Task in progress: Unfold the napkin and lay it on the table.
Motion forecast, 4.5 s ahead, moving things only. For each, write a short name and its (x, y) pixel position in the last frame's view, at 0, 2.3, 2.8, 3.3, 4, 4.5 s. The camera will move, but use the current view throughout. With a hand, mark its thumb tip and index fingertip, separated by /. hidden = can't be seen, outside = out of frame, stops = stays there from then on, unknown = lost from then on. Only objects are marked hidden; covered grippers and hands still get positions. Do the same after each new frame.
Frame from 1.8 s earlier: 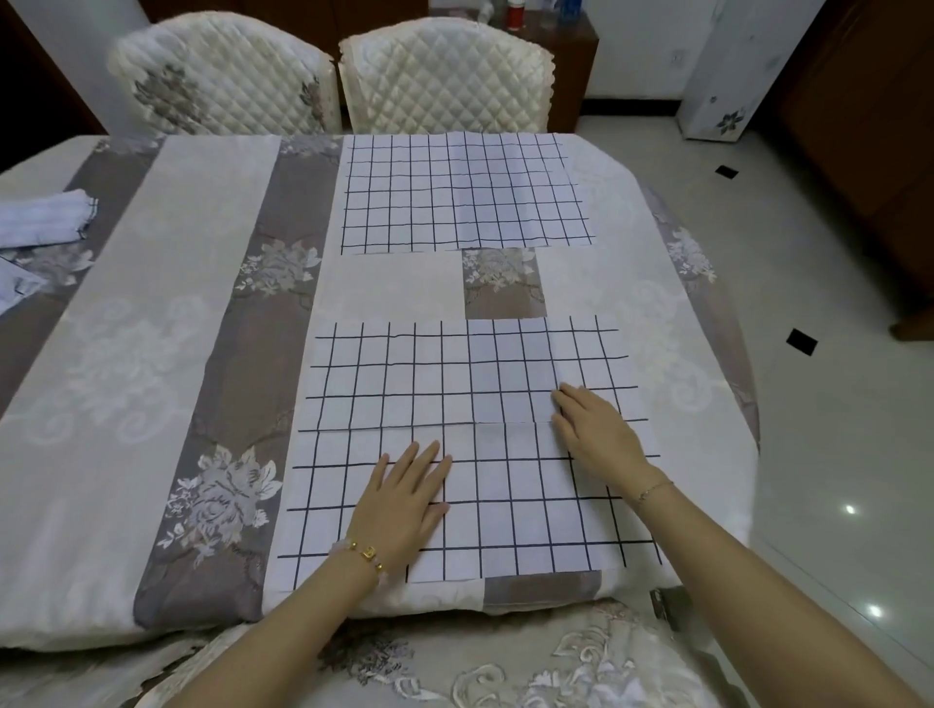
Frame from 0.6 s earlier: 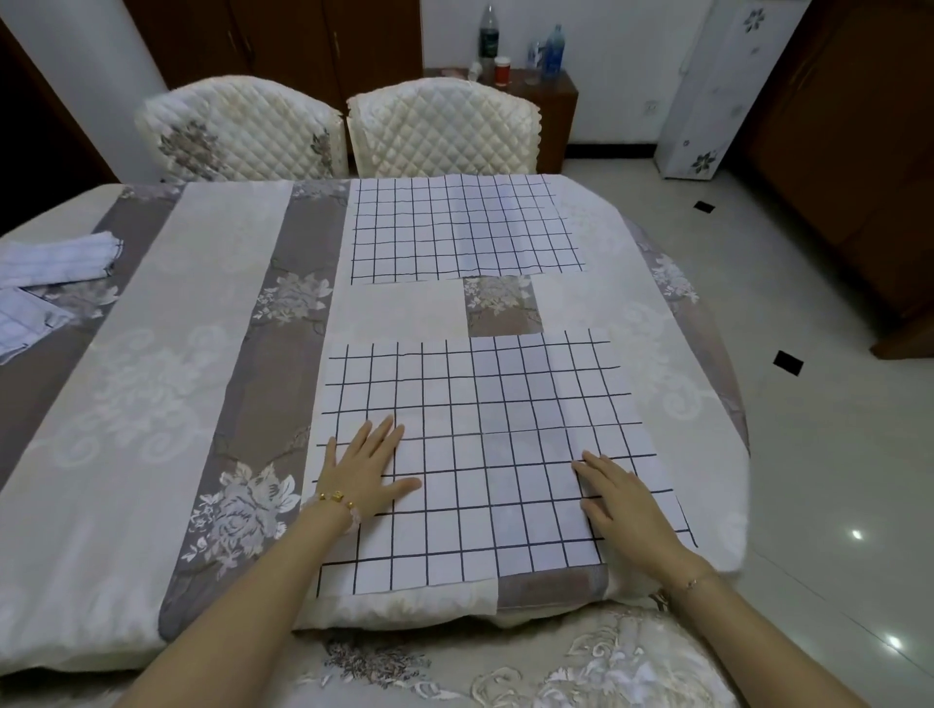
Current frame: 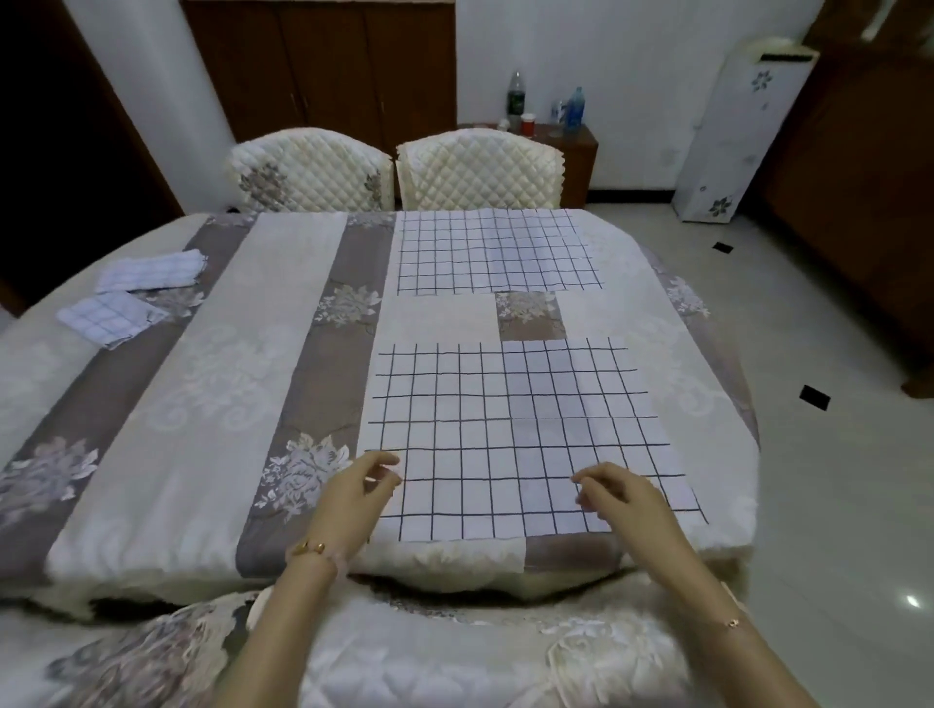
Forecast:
right hand: (584, 481)/(569, 483) outside outside unknown

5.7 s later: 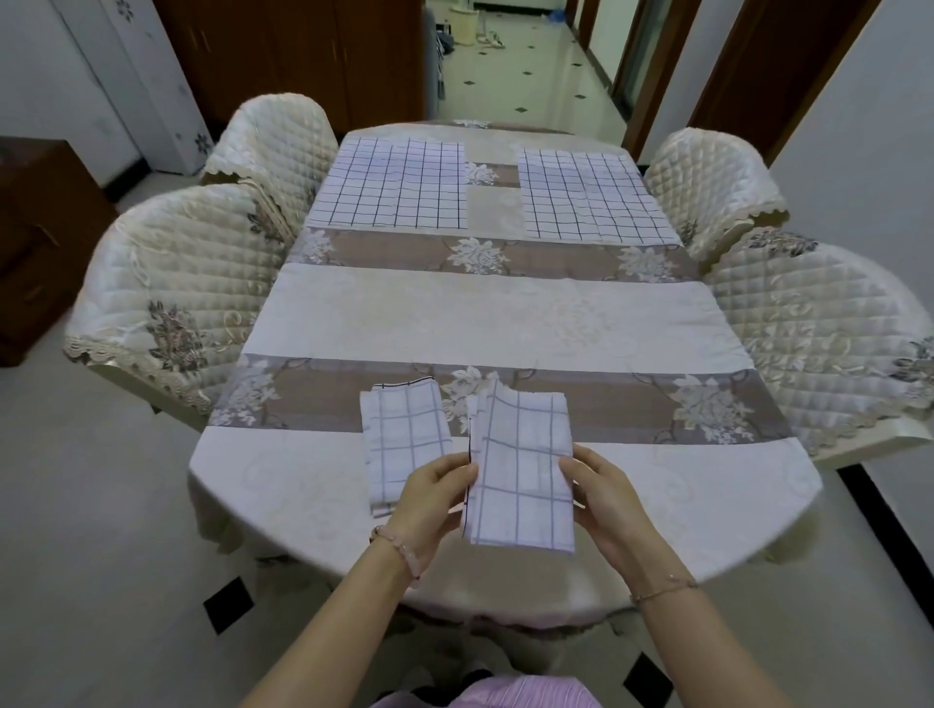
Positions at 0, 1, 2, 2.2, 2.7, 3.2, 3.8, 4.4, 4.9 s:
white grid-patterned napkin: (521, 467) (483, 451) (457, 457) (455, 458) (440, 441) (433, 472) (385, 493) (419, 472) (430, 482)
left hand: (477, 467)/(485, 461) (435, 448)/(438, 442) (532, 512)/(507, 493) (504, 496)/(500, 511) (353, 465)/(355, 468) (401, 529)/(395, 533) (297, 499)/(297, 489) (389, 459)/(371, 429) (423, 465)/(428, 474)
right hand: (558, 462)/(543, 447) (537, 461)/(526, 455) (505, 573)/(494, 544) (506, 562)/(494, 539) (549, 477)/(547, 469) (506, 563)/(500, 549) (473, 464)/(470, 464) (476, 474)/(491, 489) (489, 472)/(481, 474)

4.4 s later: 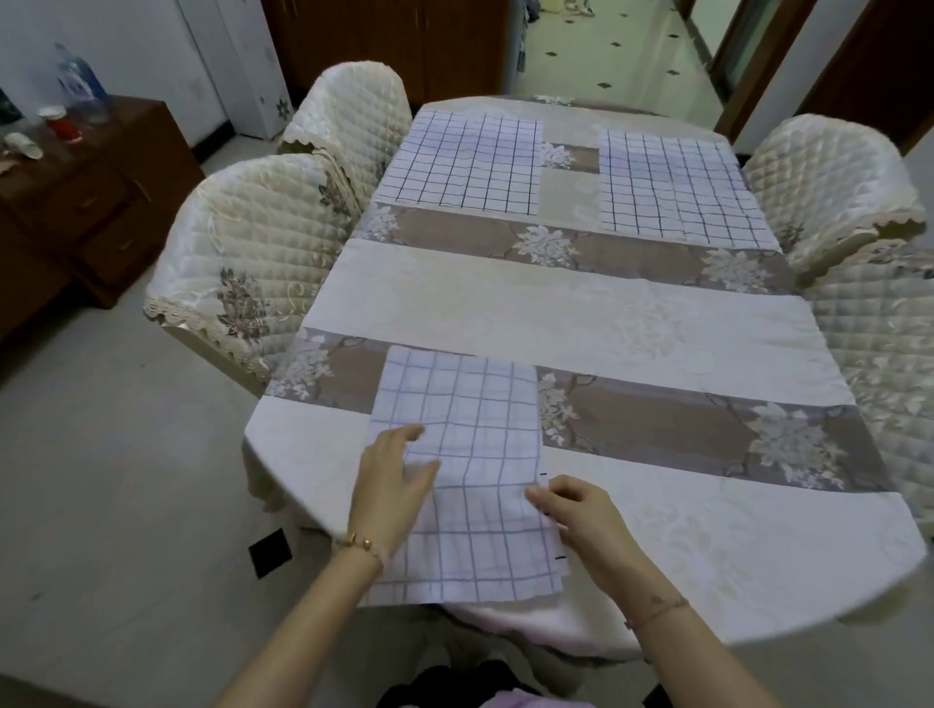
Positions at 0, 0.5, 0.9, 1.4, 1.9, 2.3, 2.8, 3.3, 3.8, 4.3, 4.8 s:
white grid-patterned napkin: (464, 474) (476, 492) (470, 457) (473, 492) (656, 651) outside outside outside outside outside (918, 274)
left hand: (435, 458)/(420, 423) (470, 471)/(475, 483) (282, 466)/(291, 456) (302, 464)/(282, 489) (544, 483)/(517, 495) outside outside outside outside outside (877, 326)/(861, 340)
right hand: (524, 487)/(539, 506) (540, 489)/(529, 489) (645, 511)/(633, 509) (650, 499)/(659, 527) outside outside outside outside outside outside (887, 176)/(893, 184)

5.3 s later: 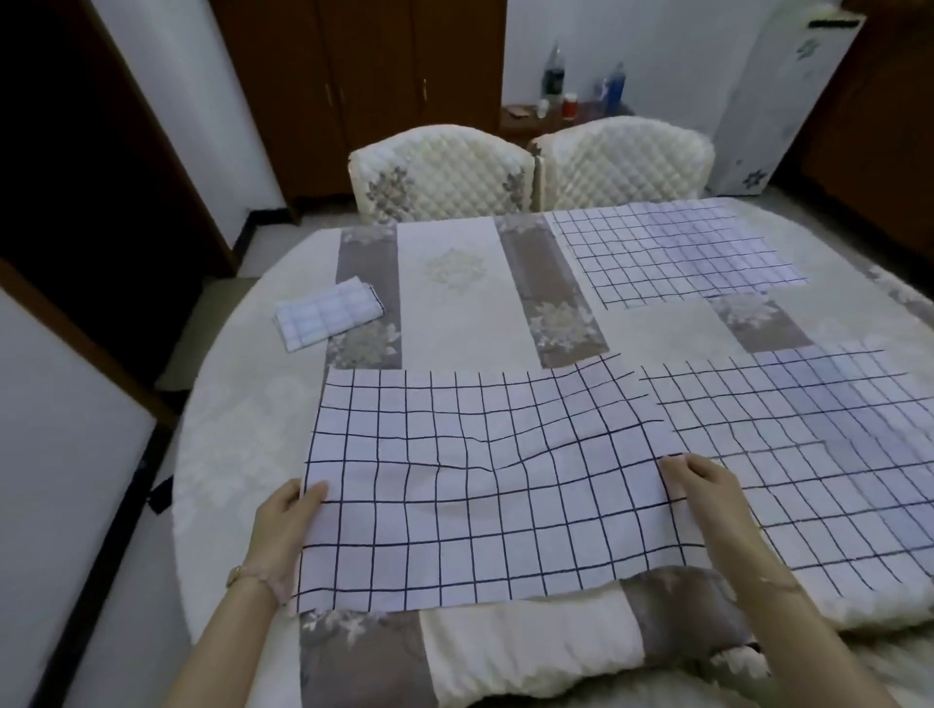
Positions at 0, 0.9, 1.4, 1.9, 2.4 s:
white grid-patterned napkin: (489, 482) (471, 501) stops
left hand: (327, 487)/(328, 503) (289, 586)/(275, 566) (321, 583)/(320, 549) (441, 557)/(424, 555) (444, 564)/(421, 516)
right hand: (663, 460)/(665, 481) (655, 547)/(664, 508) (651, 552)/(662, 518) (559, 482)/(552, 474) (562, 475)/(560, 439)

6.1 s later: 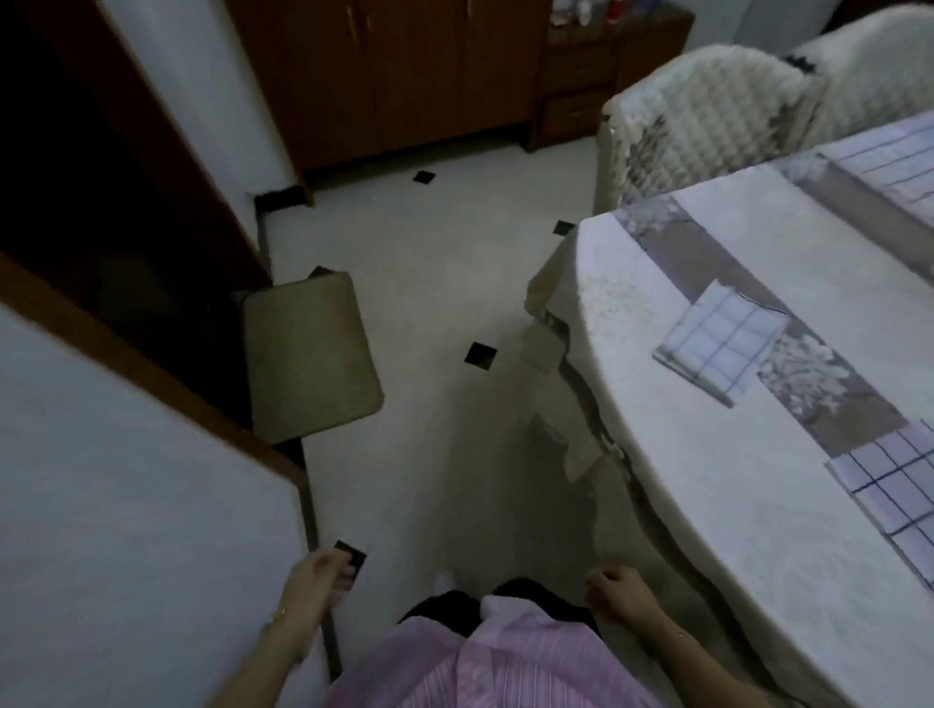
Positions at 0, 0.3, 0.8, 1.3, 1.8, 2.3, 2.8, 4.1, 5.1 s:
white grid-patterned napkin: (721, 342) (721, 342) (721, 342) (716, 346) (729, 327) (685, 258) (687, 243) (720, 251) (658, 297)

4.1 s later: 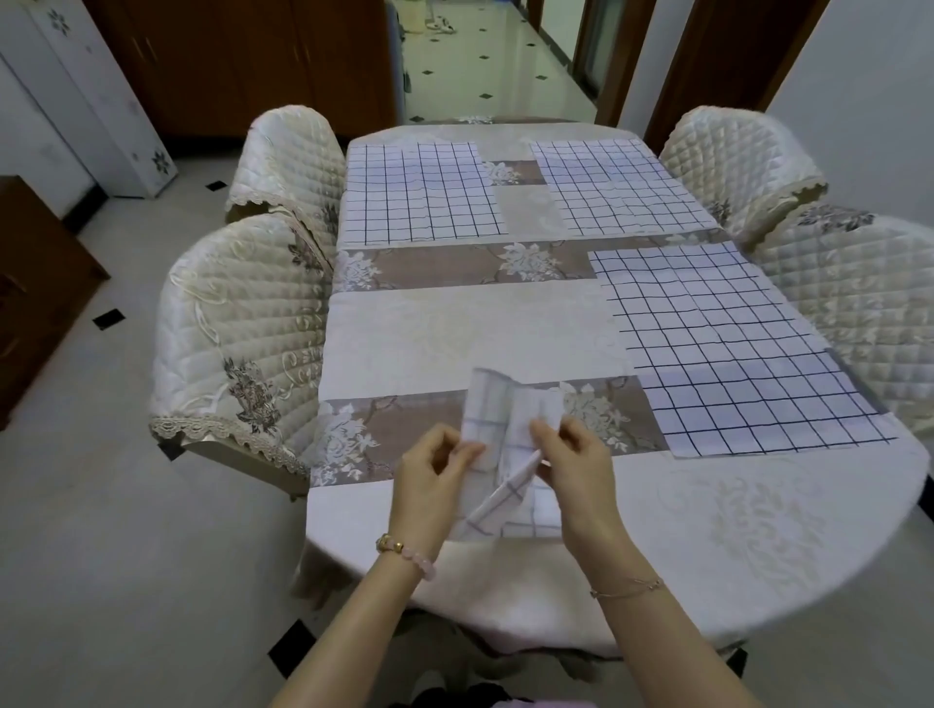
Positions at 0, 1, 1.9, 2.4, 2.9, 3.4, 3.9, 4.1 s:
white grid-patterned napkin: (508, 457) (469, 503) (467, 509) (488, 529) (456, 523) (439, 546) outside outside
left hand: (480, 442)/(470, 463) (417, 529)/(413, 506) (544, 545)/(520, 502) (464, 483)/(461, 490) (291, 532)/(285, 528) (250, 548)/(257, 554) outside outside
right hand: (530, 421)/(539, 450) (570, 503)/(565, 501) (521, 524)/(517, 538) (536, 486)/(526, 492) (619, 509)/(621, 528) (583, 477)/(589, 502) (298, 543)/(330, 552) (210, 586)/(232, 597)

